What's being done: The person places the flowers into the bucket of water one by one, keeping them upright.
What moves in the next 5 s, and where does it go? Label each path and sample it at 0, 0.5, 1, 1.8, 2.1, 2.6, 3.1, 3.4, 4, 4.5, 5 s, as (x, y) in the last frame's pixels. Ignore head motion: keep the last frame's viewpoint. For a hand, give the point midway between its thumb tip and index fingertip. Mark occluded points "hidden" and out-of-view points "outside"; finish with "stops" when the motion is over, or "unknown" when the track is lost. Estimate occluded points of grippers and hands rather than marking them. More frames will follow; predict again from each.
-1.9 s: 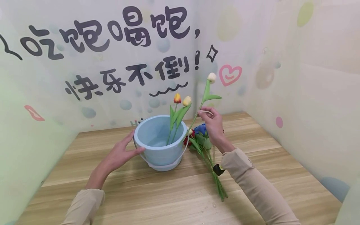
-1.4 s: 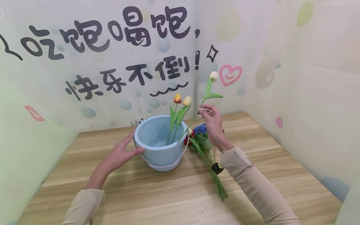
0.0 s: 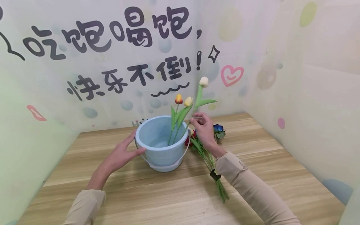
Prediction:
white tulip: (196, 106) (193, 108) (191, 109) (190, 109) (189, 109) (188, 109) (188, 109) (185, 113) (185, 121) stops
right hand: (191, 117) (188, 120) (187, 121) (186, 121) (185, 122) (185, 122) (184, 123) (184, 123) (188, 123) (201, 117) (218, 116)

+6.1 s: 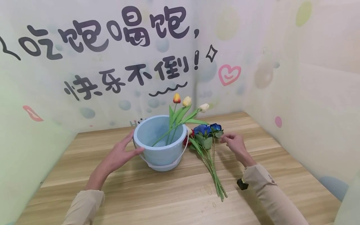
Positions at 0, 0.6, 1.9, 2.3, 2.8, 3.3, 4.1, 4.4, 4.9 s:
dark blue rose with thin brown stem: (214, 142) (214, 142) (214, 142) (214, 142) (216, 139) (220, 136) (222, 130) (224, 127) (227, 123)
right hand: (221, 137) (217, 144) (214, 149) (214, 149) (216, 146) (218, 142) (220, 136) (222, 134) (225, 129)

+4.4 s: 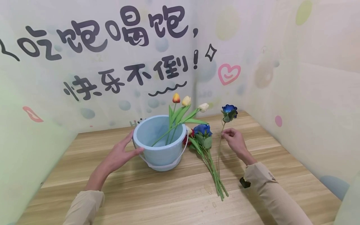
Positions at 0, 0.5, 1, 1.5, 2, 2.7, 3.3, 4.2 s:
dark blue rose with thin brown stem: (223, 127) (227, 123) (227, 121) (221, 117) (217, 114) (211, 110) (202, 106) (197, 97)
right hand: (222, 133) (225, 129) (224, 127) (219, 123) (215, 121) (207, 117) (199, 113) (192, 103)

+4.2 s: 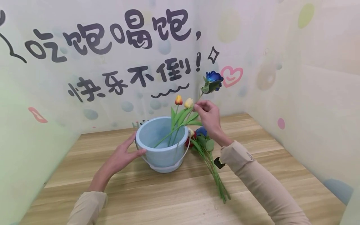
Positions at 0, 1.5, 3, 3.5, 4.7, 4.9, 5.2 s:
dark blue rose with thin brown stem: (199, 99) (198, 95) (189, 108) (188, 110) (187, 114) (186, 115) (188, 117)
right hand: (194, 105) (193, 101) (183, 115) (182, 117) (181, 121) (181, 122) (183, 124)

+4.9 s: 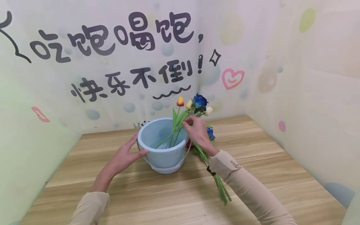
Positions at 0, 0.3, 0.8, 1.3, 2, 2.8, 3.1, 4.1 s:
right hand: (183, 123) (185, 125) (199, 131) (213, 135) (218, 144) (214, 155) (213, 158) (213, 159)

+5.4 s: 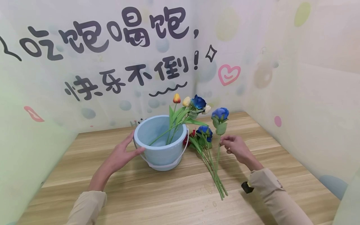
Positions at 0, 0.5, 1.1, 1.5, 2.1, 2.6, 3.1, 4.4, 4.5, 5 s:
lighter blue rose with green stem: (219, 138) (224, 131) (223, 127) (220, 125) (215, 123) (208, 120) (204, 119) (189, 113) (188, 113) (190, 108)
right hand: (219, 141) (222, 135) (222, 131) (219, 128) (214, 126) (207, 125) (203, 123) (188, 115) (187, 115) (188, 110)

